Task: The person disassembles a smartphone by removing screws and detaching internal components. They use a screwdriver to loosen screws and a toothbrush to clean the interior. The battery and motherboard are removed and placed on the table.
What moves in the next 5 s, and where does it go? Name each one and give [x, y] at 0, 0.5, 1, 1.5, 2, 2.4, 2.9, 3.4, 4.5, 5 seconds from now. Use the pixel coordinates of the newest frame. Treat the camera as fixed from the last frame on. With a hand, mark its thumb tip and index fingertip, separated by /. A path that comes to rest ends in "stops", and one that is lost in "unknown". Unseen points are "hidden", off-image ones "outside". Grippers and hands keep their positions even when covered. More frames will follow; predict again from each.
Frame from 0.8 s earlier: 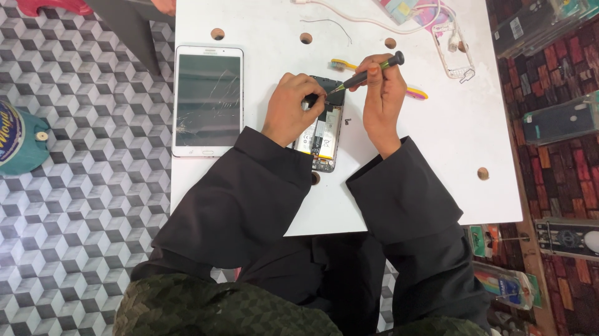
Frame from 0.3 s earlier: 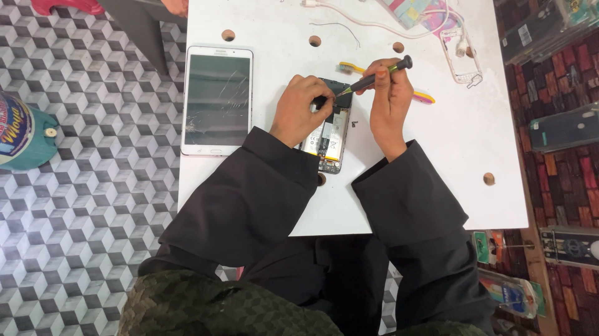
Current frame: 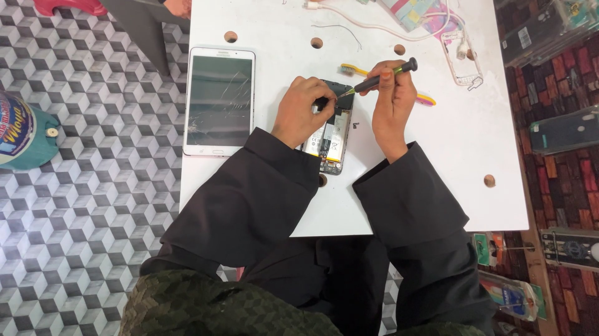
black and green precision screwdriver: [378, 80] [378, 79] [373, 70] [362, 72] [367, 72] [370, 77] [358, 90] [346, 101] [353, 92] [365, 72]
right hand: [387, 71]/[375, 76] [388, 70]/[375, 75] [359, 79]/[407, 41] [350, 78]/[387, 48] [353, 77]/[396, 46] [361, 77]/[395, 48] [350, 94]/[345, 84] [340, 109]/[342, 100] [339, 101]/[341, 98] [356, 76]/[349, 68]

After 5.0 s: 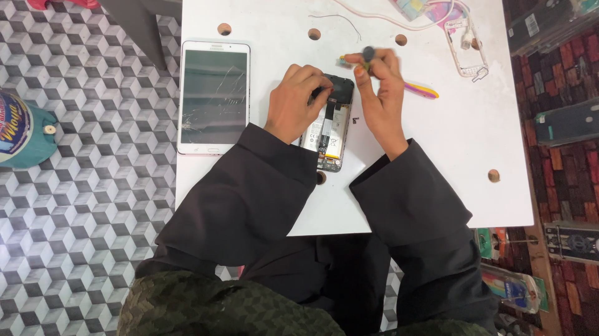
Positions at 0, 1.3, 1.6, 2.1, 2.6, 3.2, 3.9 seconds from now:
black and green precision screwdriver: [365, 64] [363, 62] [361, 62] [355, 67] stops
left hand: [328, 92]/[328, 89] [327, 94]/[327, 91] [326, 96]/[327, 92] [320, 91]/[329, 86] [316, 94]/[331, 84] [318, 95]/[331, 85] [321, 96]/[330, 85]
right hand: [356, 68]/[348, 60] [353, 72]/[397, 32] [349, 76]/[393, 35] [345, 78]/[380, 43] [345, 77]/[377, 41] [344, 78]/[374, 43] [342, 78]/[372, 43]

